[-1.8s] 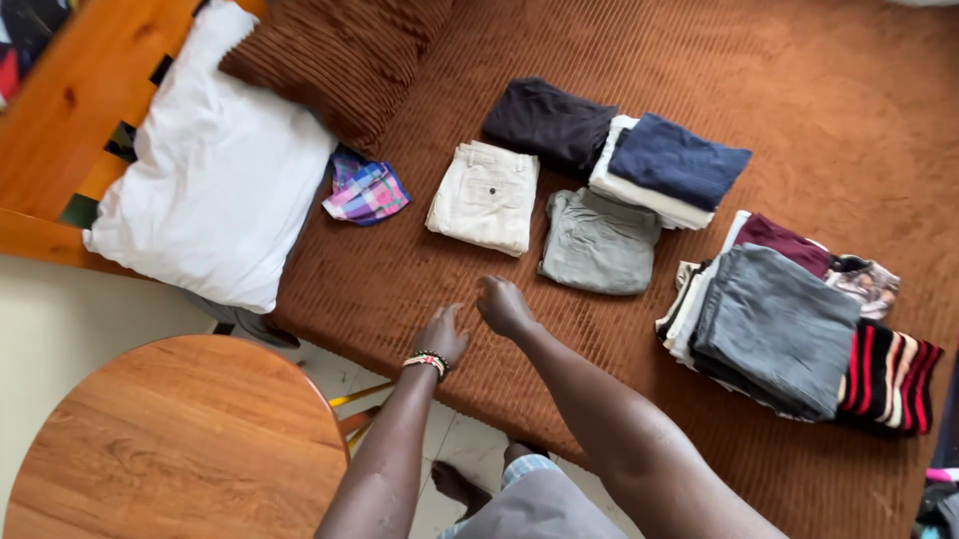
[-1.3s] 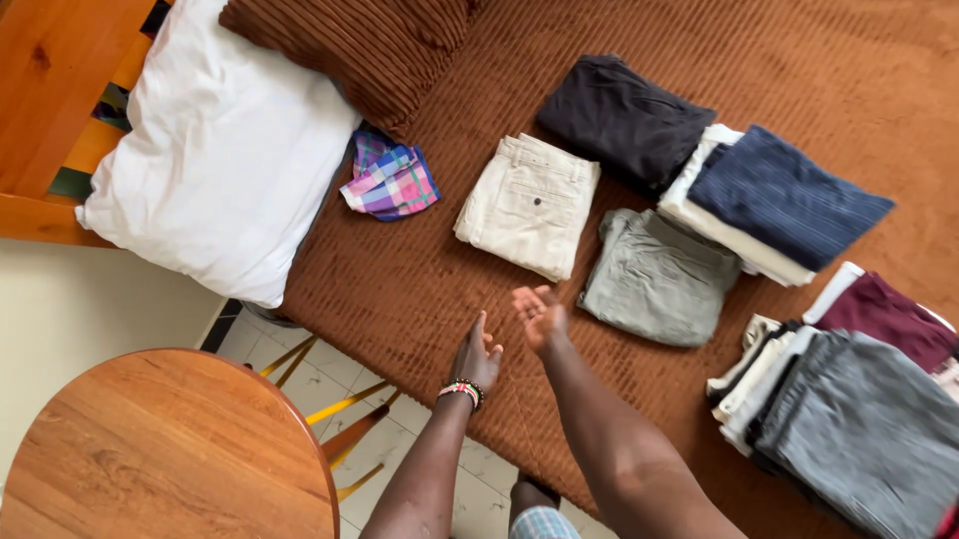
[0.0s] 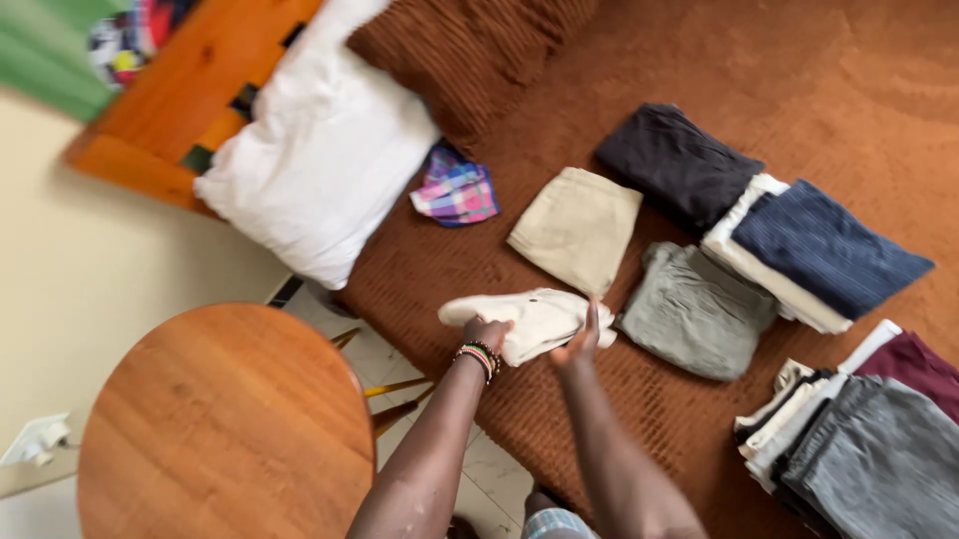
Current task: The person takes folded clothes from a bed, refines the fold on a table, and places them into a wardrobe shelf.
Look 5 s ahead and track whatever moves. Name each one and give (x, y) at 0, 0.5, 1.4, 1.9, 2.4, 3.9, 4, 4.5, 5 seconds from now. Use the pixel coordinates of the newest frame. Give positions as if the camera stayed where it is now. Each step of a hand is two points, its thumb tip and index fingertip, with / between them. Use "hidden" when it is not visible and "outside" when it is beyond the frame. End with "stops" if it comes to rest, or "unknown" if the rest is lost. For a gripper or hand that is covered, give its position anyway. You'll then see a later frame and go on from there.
off-white shorts with a dark pocket button: (527, 320) (461, 312) outside outside (294, 428) (256, 444) (254, 449) (262, 445) (269, 438)
left hand: (510, 322)/(504, 317) (405, 386)/(394, 388) outside outside (206, 502)/(170, 478) (252, 511)/(227, 508) (261, 515)/(226, 508) (258, 503)/(227, 495) (258, 500)/(236, 491)
right hand: (590, 301)/(561, 298) (438, 338)/(441, 312) outside outside (279, 460)/(287, 446) (271, 492)/(265, 492) (263, 496)/(260, 491) (287, 494)/(279, 481) (283, 462)/(291, 452)

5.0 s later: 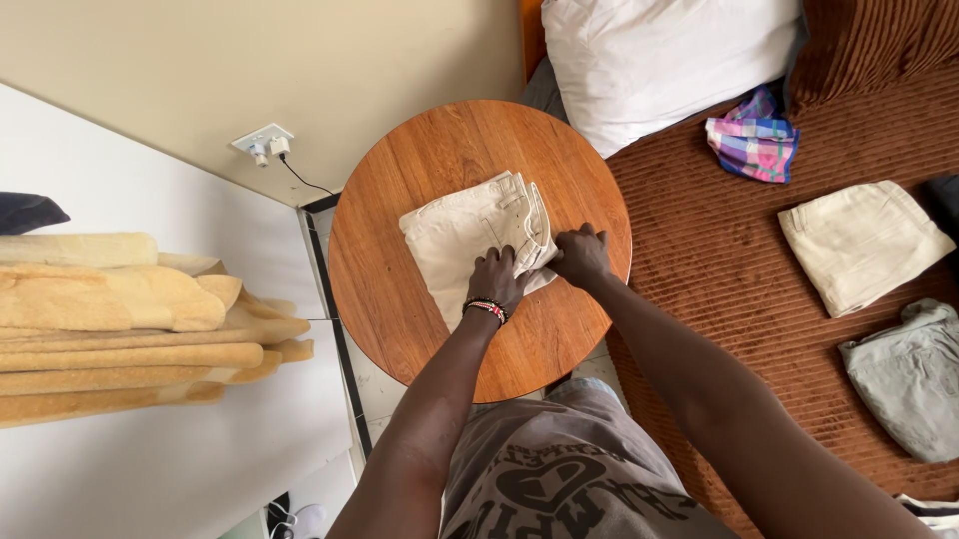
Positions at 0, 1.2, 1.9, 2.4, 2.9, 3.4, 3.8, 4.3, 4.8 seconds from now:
off-white shorts with a dark pocket button: (475, 244) (468, 245) (477, 233) (491, 252) (498, 249) (491, 263) (512, 260) (492, 149) (508, 275)
left hand: (529, 273)/(508, 256) (529, 279)/(506, 262) (518, 297)/(501, 249) (500, 291)/(483, 251) (480, 283)/(453, 246) (493, 298)/(468, 255) (469, 235)/(441, 230) (420, 169)/(420, 153) (478, 270)/(465, 237)
right hand: (548, 259)/(558, 255) (531, 312)/(533, 277) (522, 287)/(525, 245) (472, 308)/(468, 278) (509, 298)/(506, 252) (528, 287)/(540, 242) (528, 209)/(545, 201) (518, 200)/(513, 179) (482, 310)/(482, 272)

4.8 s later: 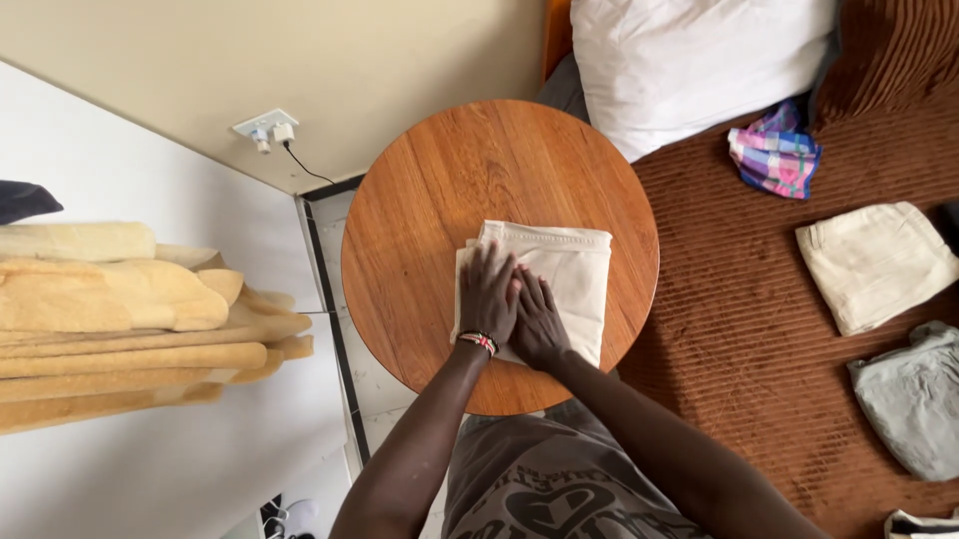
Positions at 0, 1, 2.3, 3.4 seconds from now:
off-white shorts with a dark pocket button: (536, 292) (488, 270) (480, 247) (314, 311)
left hand: (506, 285)/(495, 250) (520, 310)/(516, 299) (464, 246)/(418, 222) (323, 317)/(283, 275)
right hand: (507, 326)/(510, 287) (553, 324)/(570, 316) (513, 246)/(536, 205) (278, 307)/(281, 237)

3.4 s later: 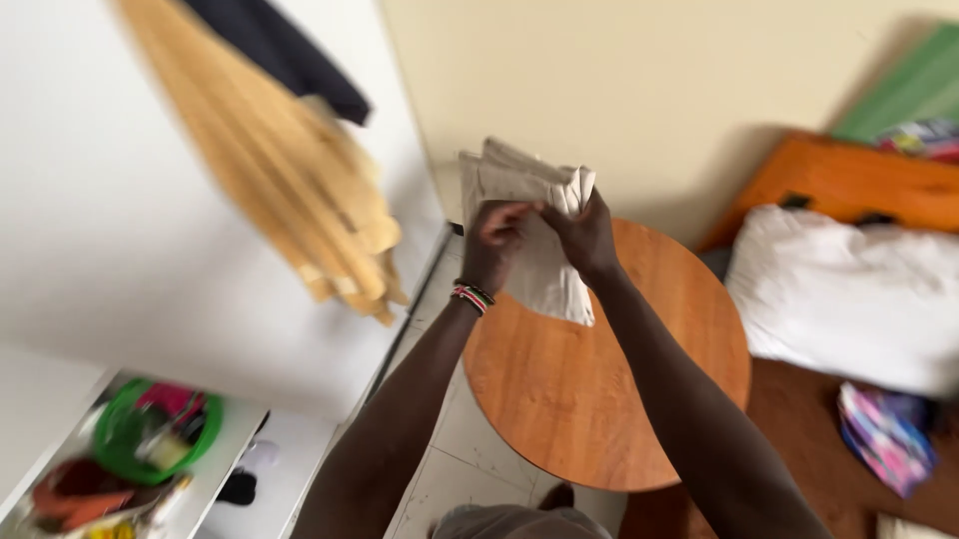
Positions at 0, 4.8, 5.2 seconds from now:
left hand: (524, 244)/(524, 205) outside outside

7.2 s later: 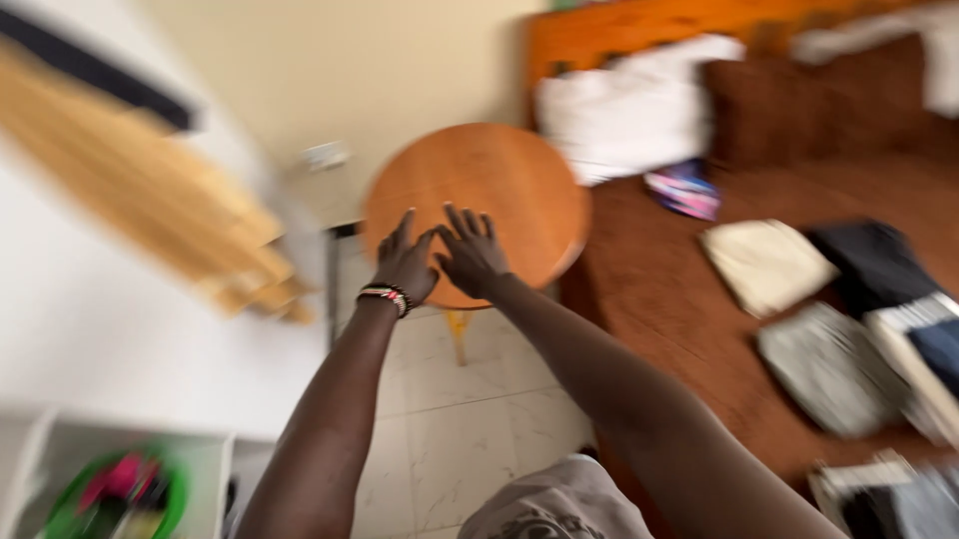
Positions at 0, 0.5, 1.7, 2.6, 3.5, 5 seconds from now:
olive-grey shorts: (827, 368) (827, 368) (827, 368) (779, 293) (535, 246) (476, 213)
left hand: (434, 271)/(433, 227) (634, 271)/(646, 235) (752, 347)/(766, 325) (792, 279)/(783, 294) (511, 212)/(489, 209) (386, 209)/(382, 218)
right hand: (439, 259)/(442, 227) (639, 268)/(662, 237) (751, 348)/(751, 359) (782, 302)/(770, 296) (575, 239)/(565, 243) (552, 231)/(556, 231)

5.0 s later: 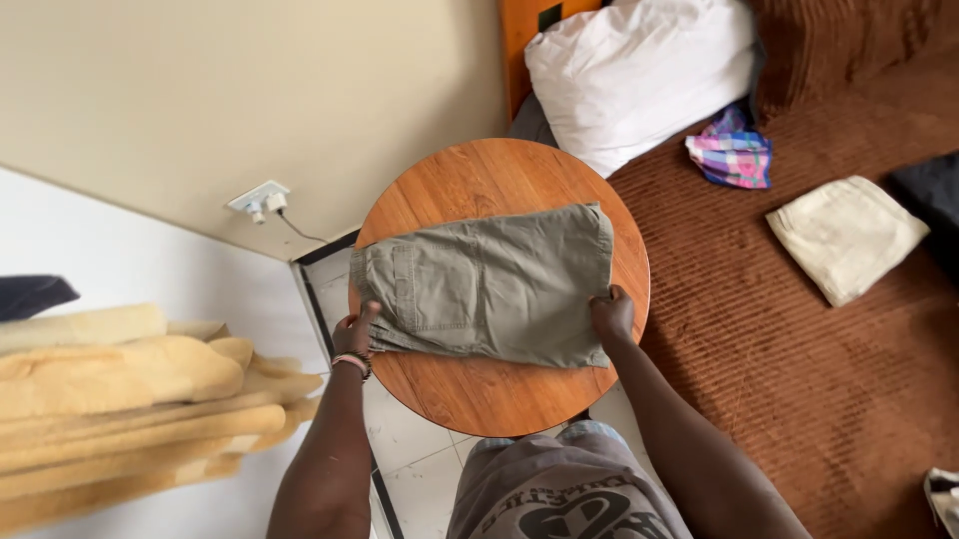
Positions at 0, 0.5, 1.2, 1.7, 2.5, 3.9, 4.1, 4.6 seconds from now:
olive-grey shorts: (487, 287) (475, 283) (498, 271) (497, 275) (494, 269) (518, 271) stops
left hand: (370, 307)/(367, 313) (420, 227)/(418, 218) (538, 289)/(531, 285) (520, 283)/(520, 298) (545, 339)/(548, 268) (583, 222)/(581, 211) (585, 223)/(592, 217) (585, 207)/(584, 213)
right hand: (591, 299)/(596, 296) (601, 317)/(608, 333) (552, 314)/(551, 308) (556, 261)/(558, 286) (614, 230)/(615, 220) (610, 278)/(610, 285) (627, 277)/(643, 270) (630, 276)/(638, 267)

